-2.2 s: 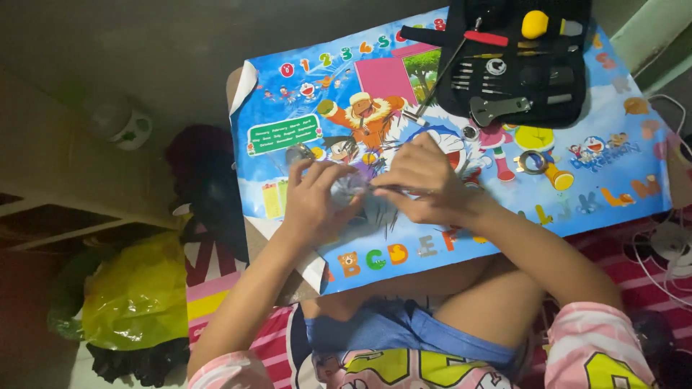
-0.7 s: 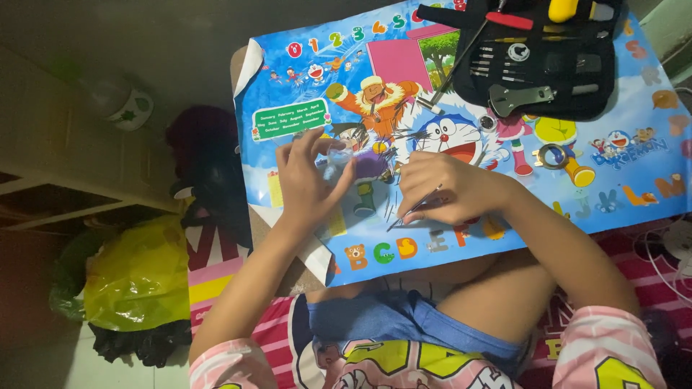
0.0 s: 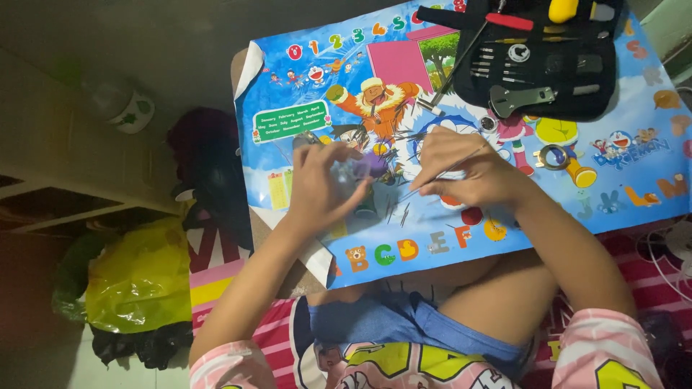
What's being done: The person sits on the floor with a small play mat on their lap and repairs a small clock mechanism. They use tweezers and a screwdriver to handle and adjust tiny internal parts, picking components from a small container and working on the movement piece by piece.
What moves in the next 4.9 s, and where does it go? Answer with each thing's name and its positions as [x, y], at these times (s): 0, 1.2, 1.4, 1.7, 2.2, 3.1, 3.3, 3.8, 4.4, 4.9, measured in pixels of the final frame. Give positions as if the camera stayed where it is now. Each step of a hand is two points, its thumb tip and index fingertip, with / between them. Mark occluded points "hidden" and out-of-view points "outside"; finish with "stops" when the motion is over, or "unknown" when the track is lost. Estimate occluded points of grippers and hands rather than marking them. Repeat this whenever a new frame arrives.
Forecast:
small clear plastic container: [348, 175] [358, 184] [363, 182] [364, 190] [362, 194] [344, 178] [344, 175] [341, 175] [317, 157] [325, 165]
metal tweezers: [430, 182] [417, 150] [416, 159] [405, 177] [397, 180] [413, 169] [406, 171] [409, 168] [421, 184] [415, 178]
left hand: [370, 179]/[348, 140] [377, 188]/[359, 154] [378, 188]/[364, 160] [381, 190]/[371, 166] [381, 196]/[375, 171] [368, 180]/[345, 143] [366, 176]/[344, 140] [362, 174]/[339, 138] [337, 156]/[312, 126] [337, 156]/[317, 126]
right hand: [415, 189]/[416, 195] [396, 161]/[393, 164] [389, 168]/[388, 172] [375, 180]/[379, 185] [380, 176]/[393, 192] [392, 172]/[404, 178] [384, 178]/[401, 181] [386, 179]/[403, 182] [400, 194]/[420, 194] [392, 192]/[401, 193]

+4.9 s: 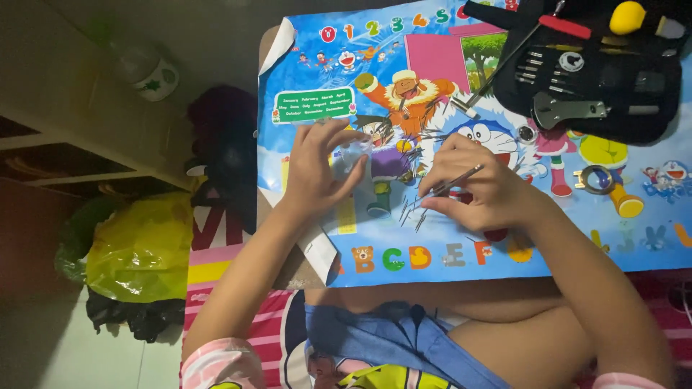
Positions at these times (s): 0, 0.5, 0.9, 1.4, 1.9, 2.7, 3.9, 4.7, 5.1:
small clear plastic container: [351, 161] [351, 160] [355, 163] [361, 171] [389, 180] [392, 191] [383, 188] [379, 173] [370, 160]
metal tweezers: [448, 186] [450, 195] [450, 195] [478, 162] [463, 147] [430, 196] [426, 199] [473, 177] [450, 168]
left hand: [365, 152]/[349, 118] [365, 154]/[352, 120] [373, 161]/[362, 124] [377, 170]/[371, 133] [402, 187]/[406, 160] [404, 196]/[405, 168] [404, 188]/[402, 161] [398, 168]/[387, 134] [391, 166]/[372, 120]
right hand: [421, 198]/[429, 200] [437, 210]/[431, 211] [437, 206]/[435, 209] [443, 186]/[445, 188] [432, 163]/[431, 164] [403, 186]/[420, 192] [407, 203]/[400, 188] [466, 182]/[447, 184] [434, 155]/[443, 171]

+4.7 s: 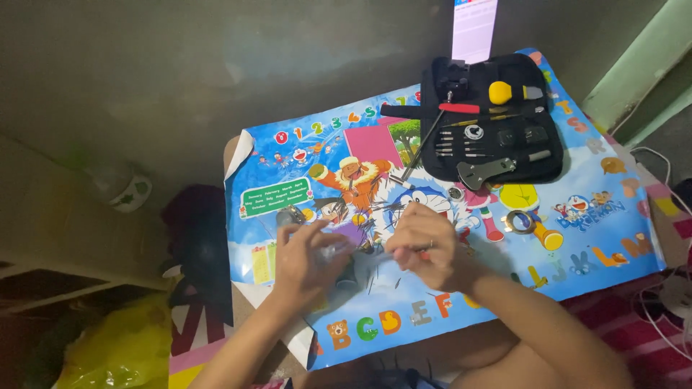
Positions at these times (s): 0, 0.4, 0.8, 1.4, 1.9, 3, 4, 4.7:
small clear plastic container: [333, 254] [325, 243] [325, 242] [322, 240] [327, 240] [328, 242] [328, 243] [333, 248]
metal tweezers: [402, 250] [386, 244] [380, 239] [424, 219] [444, 221] [475, 256] [506, 299] [504, 304]
left hand: [351, 246]/[333, 221] [346, 244]/[321, 211] [349, 237]/[322, 217] [348, 235]/[321, 223] [352, 236]/[321, 223] [351, 240]/[329, 223] [351, 243]/[331, 220] [355, 247]/[339, 229]
right hand: [395, 256]/[386, 257] [370, 235]/[382, 246] [365, 231]/[390, 235] [402, 219]/[431, 231] [420, 222]/[438, 227] [445, 256]/[464, 262] [469, 298]/[474, 294] [474, 304]/[467, 302]

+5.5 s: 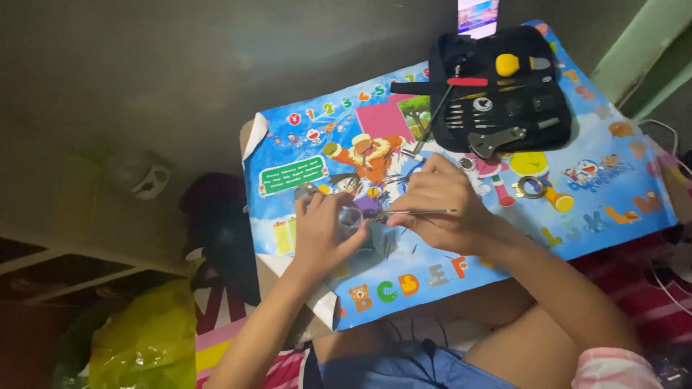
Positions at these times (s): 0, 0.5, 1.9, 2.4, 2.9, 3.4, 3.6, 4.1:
small clear plastic container: [348, 220] [349, 221] [357, 235] [359, 235] [361, 236] [360, 236] [364, 240] [363, 243]
metal tweezers: [416, 212] [377, 216] [373, 246] [371, 240] [408, 229] [486, 224] [516, 219] [480, 235]
left hand: [370, 221]/[354, 203] [370, 226]/[354, 203] [370, 238]/[363, 227] [373, 236]/[363, 230] [373, 239]/[362, 233] [378, 251]/[368, 226] [378, 247]/[365, 230] [376, 253]/[376, 228]
right hand: [384, 218]/[392, 220] [351, 221]/[364, 223] [351, 229]/[368, 239] [347, 233]/[370, 236] [380, 238]/[384, 222] [459, 226]/[452, 217] [488, 214]/[480, 224] [453, 238]/[456, 234]

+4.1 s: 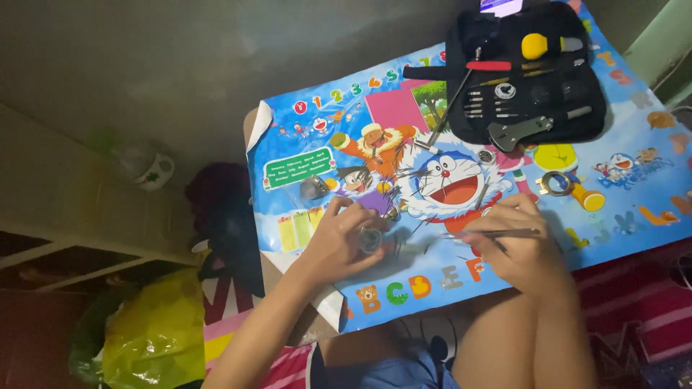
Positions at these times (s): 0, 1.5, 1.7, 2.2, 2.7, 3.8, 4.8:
metal tweezers: [494, 234] [467, 211] [463, 209] [477, 209] [446, 277] [386, 245] [519, 258]
left hand: [383, 251]/[383, 225] [388, 253]/[385, 223] [391, 258]/[386, 226] [397, 258]/[393, 227] [401, 264]/[390, 225] [374, 247]/[375, 236] [379, 253]/[381, 231]
right hand: [465, 237]/[468, 233] [451, 214]/[447, 213] [448, 211]/[447, 213] [449, 206]/[458, 218] [416, 269]/[420, 269] [356, 243]/[390, 259] [493, 260]/[495, 259]

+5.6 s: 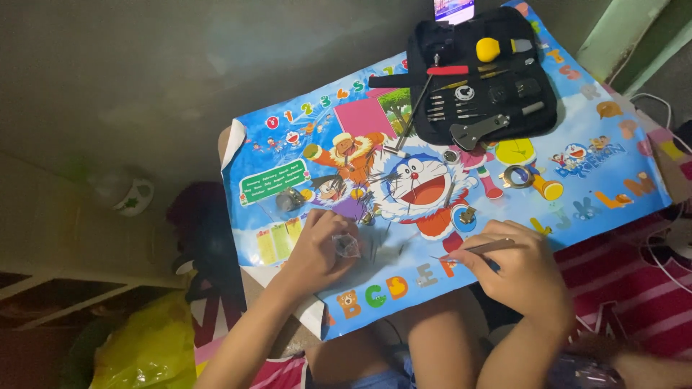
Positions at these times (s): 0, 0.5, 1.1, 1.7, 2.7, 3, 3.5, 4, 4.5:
small clear plastic container: [346, 246] [346, 247] [357, 257] [360, 257] [360, 263] [361, 263] [357, 269] [352, 269] [349, 267]
metal tweezers: [480, 249] [473, 256] [410, 299] [374, 277] [371, 279] [370, 287] [465, 250] [433, 246] [426, 237]
left hand: [355, 261]/[353, 235] [355, 261]/[353, 236] [364, 271]/[360, 246] [376, 265]/[363, 252] [373, 280]/[360, 261] [375, 274]/[355, 269] [366, 258]/[355, 263] [367, 267]/[354, 255] [365, 266]/[353, 254]
right hand: [458, 255]/[461, 253] [453, 260]/[453, 259] [377, 289]/[385, 279] [355, 267]/[375, 280] [358, 273]/[372, 282] [346, 285]/[375, 290] [440, 248]/[437, 250] [412, 242]/[437, 265] [413, 223]/[433, 266]

